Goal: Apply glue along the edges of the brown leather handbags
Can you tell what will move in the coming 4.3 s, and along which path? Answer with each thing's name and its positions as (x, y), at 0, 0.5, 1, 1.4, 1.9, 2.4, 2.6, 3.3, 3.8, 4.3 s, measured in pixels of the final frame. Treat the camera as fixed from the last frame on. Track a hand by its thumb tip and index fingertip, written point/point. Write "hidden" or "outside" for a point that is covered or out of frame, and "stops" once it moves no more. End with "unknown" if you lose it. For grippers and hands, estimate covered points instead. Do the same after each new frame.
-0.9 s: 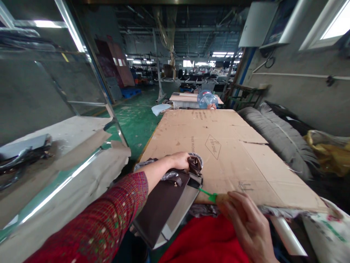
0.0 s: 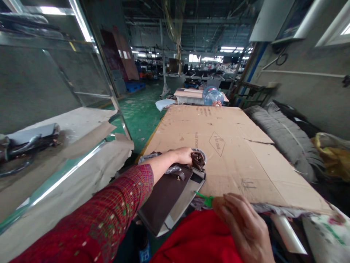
brown leather handbag: (171, 194) (172, 194) (172, 195) (172, 196) (170, 196) (167, 197) stops
glue bottle with green nozzle: (225, 209) (216, 223) (219, 222) (205, 241) (209, 238) (213, 244) (209, 247) (208, 246) (209, 245) (205, 248)
right hand: (226, 208)/(223, 202) (219, 222)/(213, 215) (217, 230)/(211, 220) (210, 244)/(204, 235) (209, 232)/(208, 232) (212, 232)/(208, 234) (210, 233)/(206, 240) (209, 237)/(207, 239) (208, 236)/(205, 238) (206, 240)/(201, 245)

